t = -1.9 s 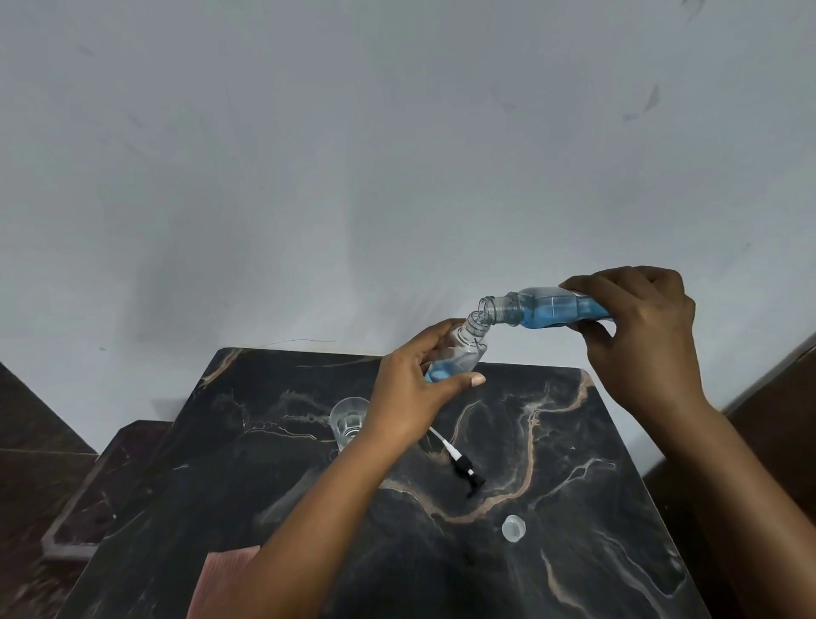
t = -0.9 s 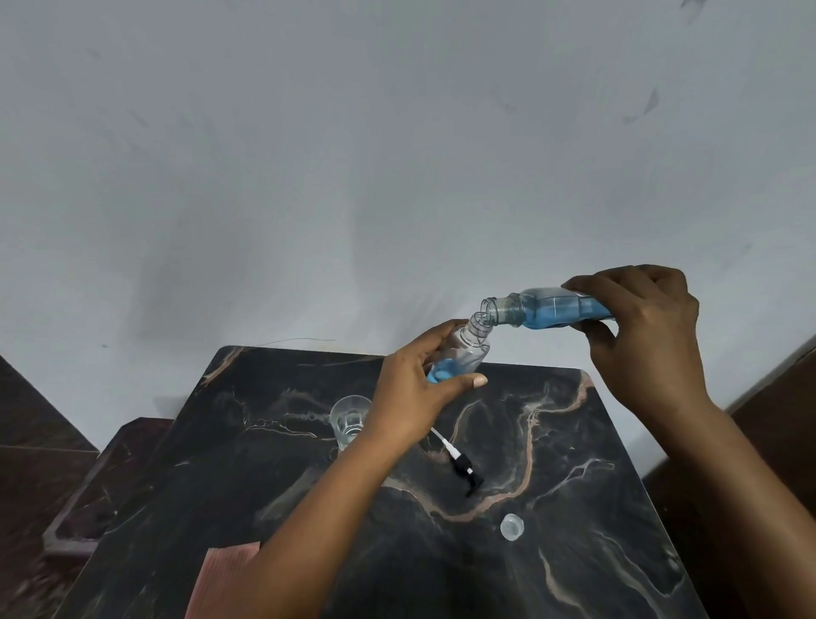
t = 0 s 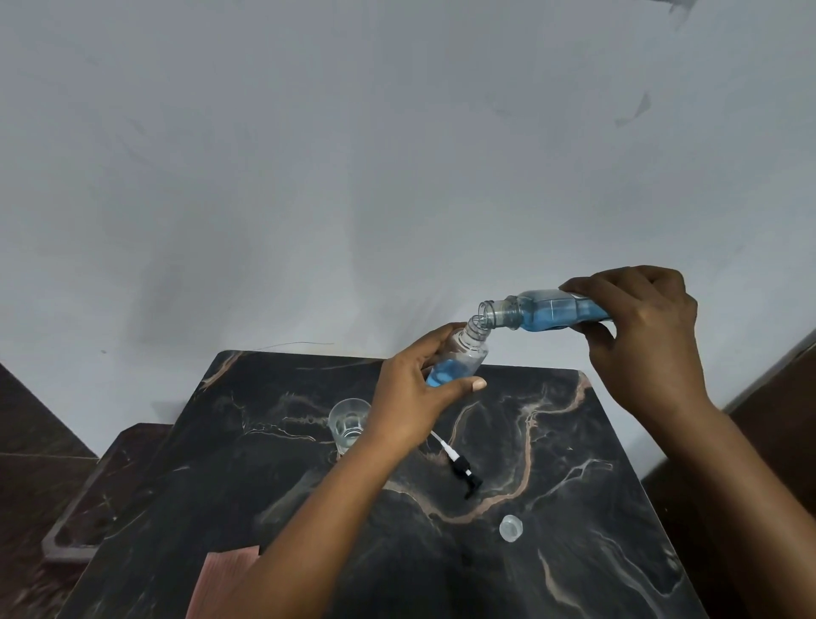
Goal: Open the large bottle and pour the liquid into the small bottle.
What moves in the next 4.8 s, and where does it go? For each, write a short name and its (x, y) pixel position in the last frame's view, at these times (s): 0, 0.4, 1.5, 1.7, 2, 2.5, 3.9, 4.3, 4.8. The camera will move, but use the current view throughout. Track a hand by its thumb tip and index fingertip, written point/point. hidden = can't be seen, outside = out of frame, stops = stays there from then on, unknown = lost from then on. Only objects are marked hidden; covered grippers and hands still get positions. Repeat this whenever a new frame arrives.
large Listerine mouthwash bottle: (567, 309) (570, 308) (572, 304) (573, 304) (575, 305) (575, 304) (583, 298) (580, 297) (576, 300)
small clear bottle: (456, 359) (457, 359) (462, 359) (463, 360) (465, 361) (464, 360) (475, 357) stops
left hand: (483, 383)/(467, 323) (485, 382)/(466, 321) (489, 380)/(474, 323) (489, 382)/(478, 324) (492, 382)/(481, 324) (491, 382)/(474, 324) (502, 376)/(490, 319) stops
right hand: (583, 322)/(570, 289) (587, 321)/(573, 287) (597, 315)/(577, 283) (598, 315)/(578, 283) (601, 316)/(579, 285) (601, 315)/(579, 283) (612, 307)/(589, 275) (611, 305)/(587, 275) (600, 312)/(579, 279)

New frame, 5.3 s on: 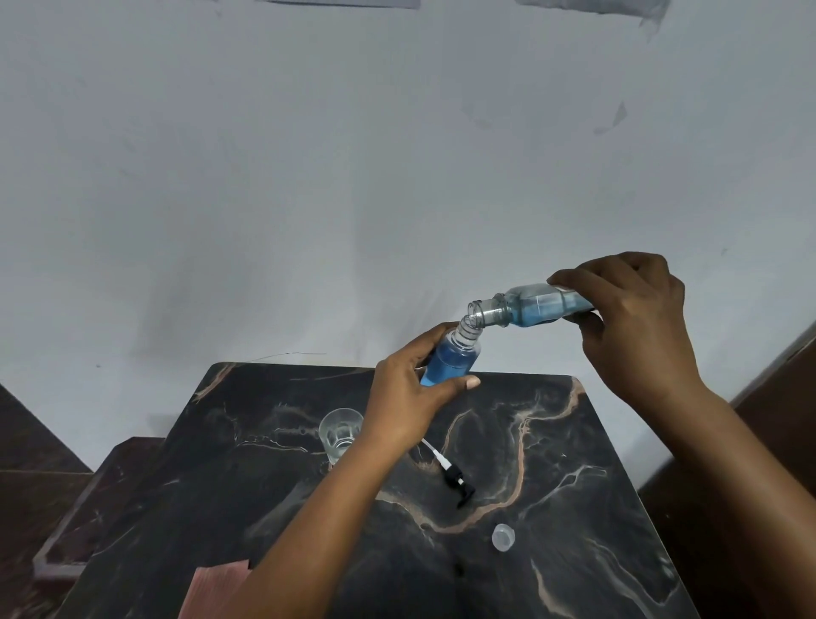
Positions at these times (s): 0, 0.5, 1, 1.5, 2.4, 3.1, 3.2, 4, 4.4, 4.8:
right hand: (582, 312)/(560, 282) (588, 308)/(564, 280) (587, 308)/(563, 279) (587, 306)/(562, 280) (581, 303)/(554, 276) (577, 298)/(552, 273) stops

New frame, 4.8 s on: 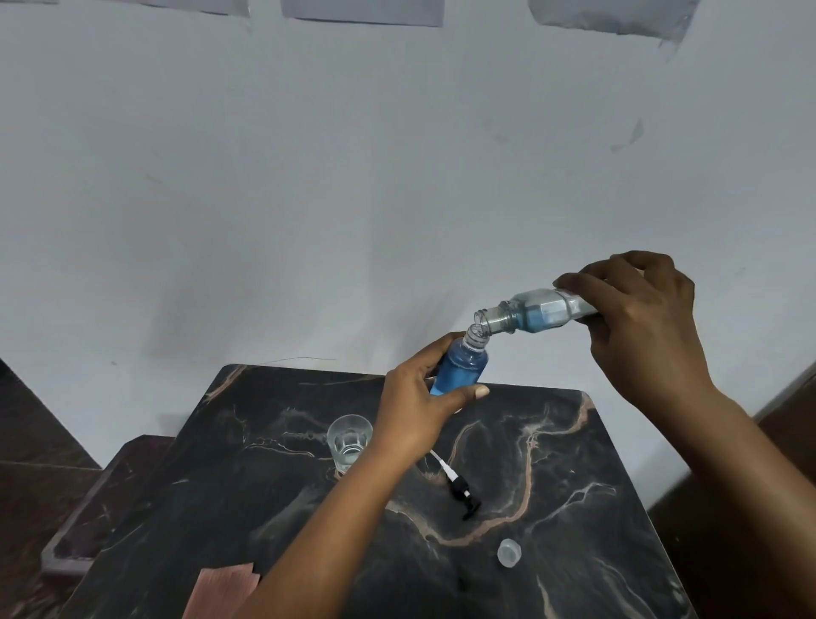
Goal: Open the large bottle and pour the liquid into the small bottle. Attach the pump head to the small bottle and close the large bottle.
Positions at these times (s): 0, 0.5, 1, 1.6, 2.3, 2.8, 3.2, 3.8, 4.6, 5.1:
large Listerine mouthwash bottle: (562, 308) (564, 307) (555, 325) (532, 359) (505, 413) (497, 446) (503, 455) (516, 471) (512, 478) (512, 478)
small clear bottle: (462, 368) (464, 366) (468, 369) (468, 376) (438, 410) (419, 451) (415, 471) (416, 499) stops
left hand: (488, 383)/(476, 332) (495, 383)/(479, 332) (499, 386)/(483, 333) (496, 392)/(481, 340) (458, 427)/(440, 389) (438, 470)/(422, 435) (432, 487)/(419, 455) (432, 516)/(421, 484) (440, 523)/(425, 482) (431, 516)/(426, 483)
right hand: (593, 309)/(567, 282) (595, 309)/(569, 282) (572, 343)/(561, 307) (516, 380)/(527, 349) (484, 425)/(499, 406) (476, 466)/(492, 449) (483, 469)/(501, 459) (497, 479)/(519, 468) (500, 537)/(553, 520) (485, 555)/(498, 538)

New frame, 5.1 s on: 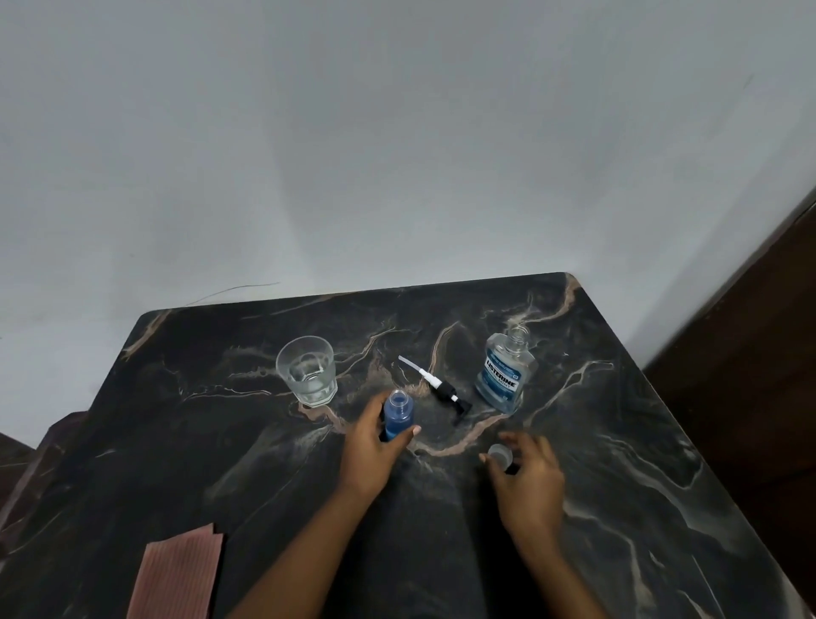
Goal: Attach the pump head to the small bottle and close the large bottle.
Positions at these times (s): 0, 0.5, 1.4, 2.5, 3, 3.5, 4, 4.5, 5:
small clear bottle: (398, 415) (394, 419) (394, 420) (383, 259) (407, 256) (422, 258) (425, 253) (429, 247) (434, 224)
black pump head with white tube: (442, 389) (442, 389) (434, 386) (428, 28) (460, 22) (436, 110) (435, 129) (437, 125) (439, 146)
translucent white bottle cap: (500, 457) (472, 424) hidden (489, 447) stops
left hand: (417, 430)/(405, 395) (414, 435)/(400, 406) (413, 436)/(401, 404) (413, 272)/(384, 233) (439, 270)/(409, 221) (453, 270)/(425, 226) (455, 264)/(425, 223) (460, 258)/(429, 217) (466, 238)/(445, 183)
right hand: (484, 458)/(496, 437) (464, 427)/(469, 409) (445, 387)/(442, 373) (427, 31)/outside (456, 27)/outside (427, 123)/(433, 95) (433, 140)/(425, 107) (436, 139)/(435, 114) (432, 175)/(440, 145)

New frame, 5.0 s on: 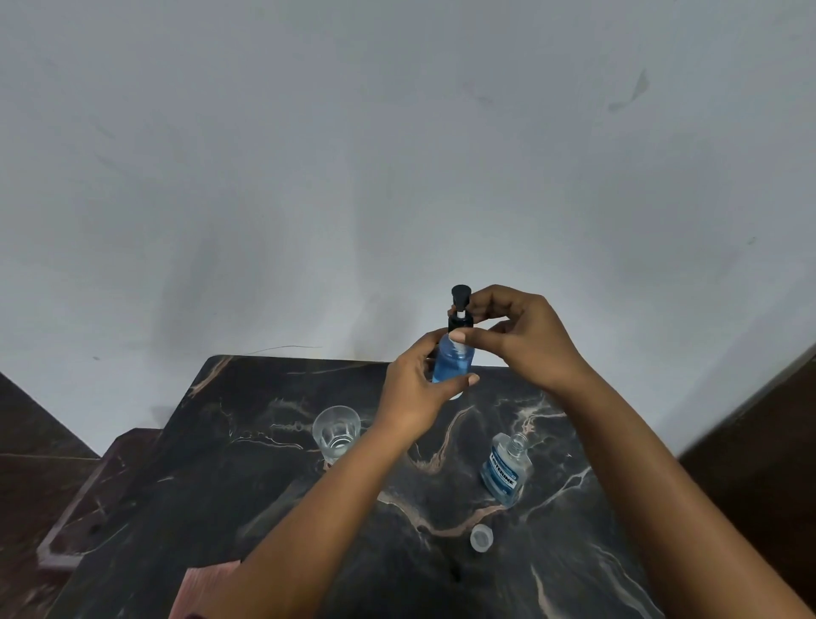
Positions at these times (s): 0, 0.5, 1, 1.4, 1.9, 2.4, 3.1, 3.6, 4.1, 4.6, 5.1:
small clear bottle: (453, 361) (445, 356) (445, 358) (449, 359) (454, 364) (458, 367) (454, 375) (440, 405) (404, 487) (401, 489) (407, 493)
black pump head with white tube: (460, 318) (453, 320) (454, 321) (457, 323) (467, 328) (469, 329) (466, 338) (450, 370) (409, 465) (403, 467) (406, 471)
translucent white bottle cap: (481, 537) (481, 537) (481, 537) (481, 537) (481, 537) (481, 537) (481, 537) (481, 537) (481, 537) (495, 514) (512, 485)
left hand: (476, 373)/(464, 334) (471, 368)/(455, 327) (471, 369)/(455, 329) (475, 371)/(460, 331) (479, 375)/(468, 333) (482, 378)/(470, 338) (480, 387)/(469, 344) (460, 412)/(447, 377) (426, 500)/(406, 463) (420, 499)/(402, 465) (502, 570)/(469, 511)
right hand: (454, 335)/(462, 314) (462, 325)/(461, 289) (462, 336)/(467, 295) (461, 338)/(468, 297) (451, 347)/(473, 302) (452, 348)/(476, 303) (459, 356)/(481, 310) (439, 388)/(480, 361) (456, 512)/(458, 490) (463, 522)/(462, 500) (518, 459)/(508, 467)

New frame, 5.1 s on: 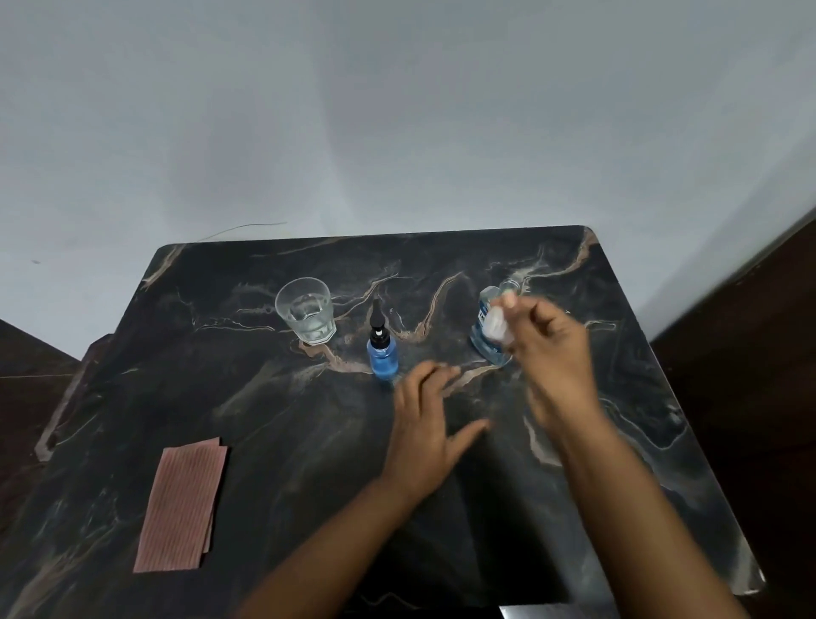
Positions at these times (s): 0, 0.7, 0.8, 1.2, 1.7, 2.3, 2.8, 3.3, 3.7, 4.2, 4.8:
large Listerine mouthwash bottle: (491, 328) (503, 315) (504, 315) (509, 279) (492, 187) (455, 182) (440, 175) (440, 190) (438, 168) (440, 166) (445, 155)
translucent white bottle cap: (497, 323) (524, 264) (521, 267) (524, 219) (528, 34) (471, 12) outside (429, 15) (442, 0) outside (450, 30)
left hand: (490, 418)/(451, 364) (531, 344)/(480, 272) (527, 341)/(488, 274) (535, 295)/(498, 233) (526, 204)/(471, 124) (490, 200)/(440, 122) (473, 199)/(425, 112) (469, 203)/(430, 122) (479, 189)/(428, 105) (484, 174)/(430, 107) (490, 169)/(429, 106)
right hand: (505, 294)/(493, 308) (504, 269)/(526, 262) (503, 274)/(522, 267) (507, 237)/(524, 221) (492, 117)/(491, 69) (469, 101)/(457, 54) (442, 83)/(437, 45) (440, 96)/(419, 52) (425, 110)/(431, 54) (443, 98)/(437, 57) (436, 118)/(456, 53)

